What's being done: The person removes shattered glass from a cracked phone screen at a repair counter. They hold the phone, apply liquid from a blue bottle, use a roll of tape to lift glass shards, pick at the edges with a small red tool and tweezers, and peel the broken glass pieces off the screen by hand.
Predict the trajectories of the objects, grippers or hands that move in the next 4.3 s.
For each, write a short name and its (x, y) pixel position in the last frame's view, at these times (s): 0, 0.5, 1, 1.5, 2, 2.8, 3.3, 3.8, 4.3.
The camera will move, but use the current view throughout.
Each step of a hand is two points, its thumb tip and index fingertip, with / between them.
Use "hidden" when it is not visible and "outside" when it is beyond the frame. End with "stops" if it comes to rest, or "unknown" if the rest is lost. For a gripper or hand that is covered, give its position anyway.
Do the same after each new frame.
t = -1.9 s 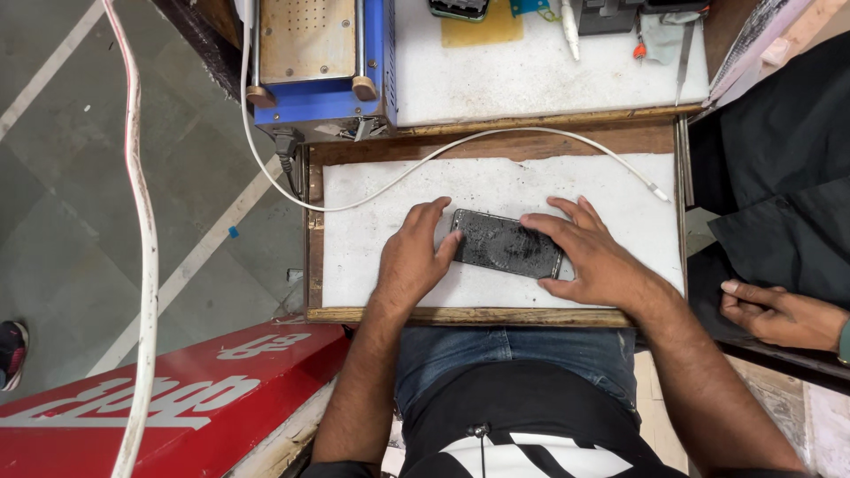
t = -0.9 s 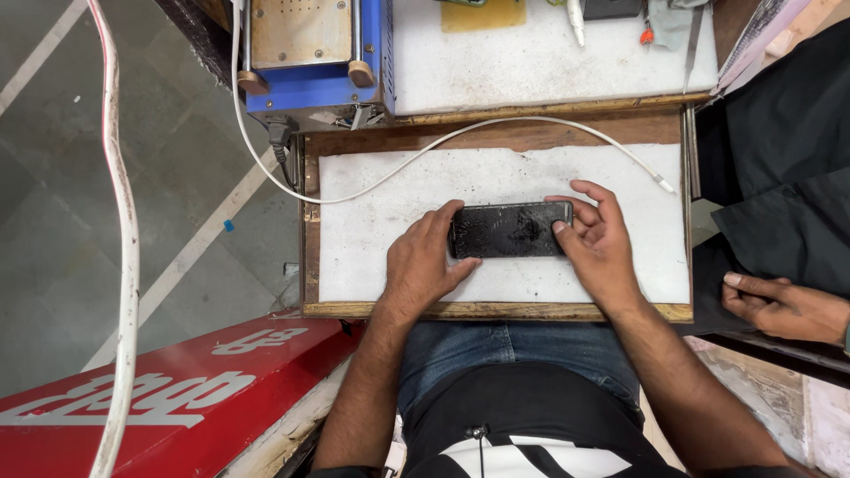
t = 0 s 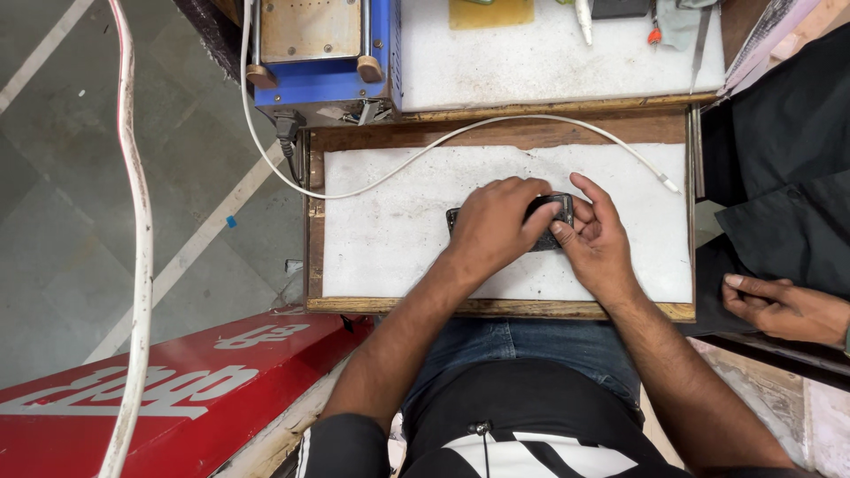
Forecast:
left hand: (554, 208)/(545, 194) (515, 180)/(524, 172) (513, 189)/(529, 180) stops
right hand: (554, 226)/(571, 177) (549, 221)/(554, 180) (550, 228)/(557, 186) stops

